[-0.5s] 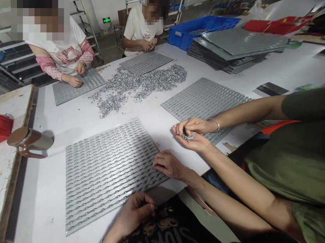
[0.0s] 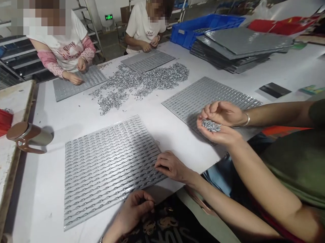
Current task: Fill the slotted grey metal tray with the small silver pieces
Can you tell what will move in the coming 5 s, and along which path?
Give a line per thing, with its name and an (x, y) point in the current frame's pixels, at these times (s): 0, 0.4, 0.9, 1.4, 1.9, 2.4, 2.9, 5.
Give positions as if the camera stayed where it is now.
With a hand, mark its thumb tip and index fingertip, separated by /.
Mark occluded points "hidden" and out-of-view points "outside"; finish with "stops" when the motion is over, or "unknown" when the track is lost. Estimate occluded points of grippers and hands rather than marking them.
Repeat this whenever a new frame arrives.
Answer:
handful of small silver pieces: hidden hidden hidden hidden (150, 175) (142, 173) (141, 176) (151, 178)
left hand: (155, 201)/(153, 204) (155, 199)/(153, 203) (155, 197)/(153, 199) (153, 194)/(151, 197) (151, 174)/(147, 178) (144, 164)/(145, 163) (144, 166)/(146, 169) (150, 172)/(149, 175)
right hand: (155, 167)/(156, 168) (153, 168)/(155, 169) (156, 171)/(157, 173) (159, 176)/(157, 177) (156, 174)/(154, 172) (153, 148)/(153, 151) (152, 148)/(152, 146) (156, 177)/(155, 180)

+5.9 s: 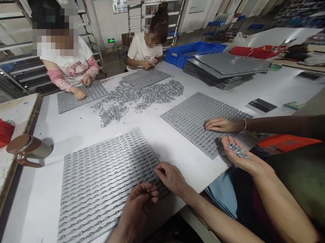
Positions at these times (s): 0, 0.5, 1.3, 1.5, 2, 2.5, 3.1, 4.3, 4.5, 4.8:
handful of small silver pieces: (148, 196) (150, 194) (157, 197) (154, 201) (148, 206) hidden hidden hidden (148, 208) hidden
left hand: (153, 194)/(151, 186) (155, 201)/(153, 177) (162, 195)/(159, 203) (158, 194)/(158, 195) (145, 182)/(157, 183) (156, 189)/(165, 187) (163, 199)/(166, 202) (156, 195)/(162, 201) (139, 182)/(158, 186) (140, 179)/(158, 179)
right hand: (157, 169)/(157, 173) (159, 190)/(153, 189) (164, 197)/(161, 198) (164, 181)/(163, 185) (160, 172)/(159, 169) (167, 193)/(166, 198) (160, 176)/(161, 177) (162, 176)/(161, 178) (163, 180)/(160, 177) (159, 212)/(155, 214)

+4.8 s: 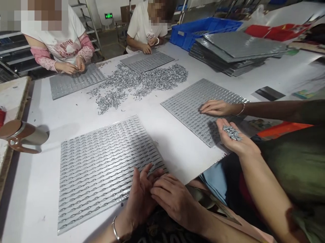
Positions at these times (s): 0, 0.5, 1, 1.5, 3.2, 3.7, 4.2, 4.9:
handful of small silver pieces: hidden hidden hidden hidden (114, 106) (127, 137) (149, 189) (149, 192)
left hand: (135, 165)/(154, 165) (159, 190)/(159, 193) (157, 185)/(155, 188) (139, 174)/(139, 173) (111, 95)/(118, 95) unknown
right hand: (153, 194)/(149, 196) (160, 189)/(160, 191) (165, 187)/(163, 189) (160, 164)/(160, 169) (116, 98)/(117, 99) (127, 152)/(130, 155) (153, 184)/(150, 188) (166, 188)/(160, 189)

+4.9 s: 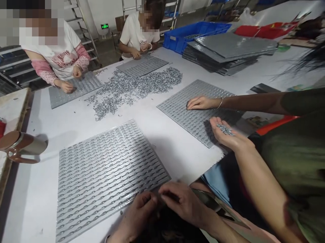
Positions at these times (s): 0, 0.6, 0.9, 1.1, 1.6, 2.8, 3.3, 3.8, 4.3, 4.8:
handful of small silver pieces: (148, 199) (148, 202) (146, 202) (144, 200) (147, 197) (136, 184) (125, 149) (118, 147) (121, 142) (127, 139)
right hand: (165, 194)/(159, 195) (161, 175)/(160, 179) (162, 174)/(161, 172) (162, 184)/(161, 183) (165, 186)/(164, 190) unknown

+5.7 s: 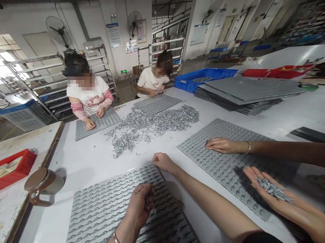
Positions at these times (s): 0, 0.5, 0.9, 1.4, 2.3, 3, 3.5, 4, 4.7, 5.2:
handful of small silver pieces: (147, 200) (155, 203) (159, 206) (153, 201) (152, 204) (159, 214) (157, 208) (153, 205) (158, 206) (156, 203)
left hand: (153, 184)/(151, 187) (150, 181)/(159, 192) (159, 190)/(159, 202) (158, 187)/(156, 192) (154, 185)/(156, 192) (155, 187)/(164, 199) (160, 195)/(158, 202) (156, 193)/(155, 191) (152, 184)/(164, 195) (161, 189)/(158, 196)
right hand: (154, 162)/(154, 163) (158, 199)/(158, 207) (162, 195)/(160, 201) (159, 172)/(159, 176) (158, 167)/(156, 170) (163, 206)/(161, 210) (161, 195)/(160, 200) (160, 170)/(159, 173) (165, 205)/(162, 209) (161, 186)/(161, 190)

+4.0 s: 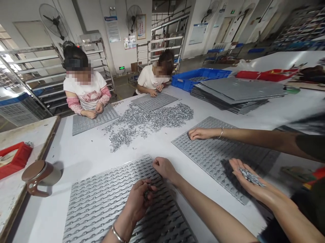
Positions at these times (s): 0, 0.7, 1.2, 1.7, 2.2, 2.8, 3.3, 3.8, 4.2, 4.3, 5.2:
handful of small silver pieces: (147, 193) (152, 193) (151, 191) (147, 192) (151, 191) (145, 189) (145, 188) (150, 193) (156, 199) (158, 199) (152, 200)
left hand: (150, 182)/(150, 181) (147, 174)/(158, 184) (155, 178)/(152, 185) (148, 176)/(146, 184) (154, 176)/(153, 185) (148, 172)/(148, 181) (141, 170)/(149, 178) unknown
right hand: (155, 163)/(154, 166) (159, 192)/(155, 196) (155, 177)/(155, 180) (156, 165)/(156, 166) (156, 181)/(156, 184) (157, 168)/(158, 171) (156, 169)/(157, 167) (159, 196)/(155, 198) (161, 189)/(161, 192) (163, 186)/(162, 188) (158, 174)/(159, 177)

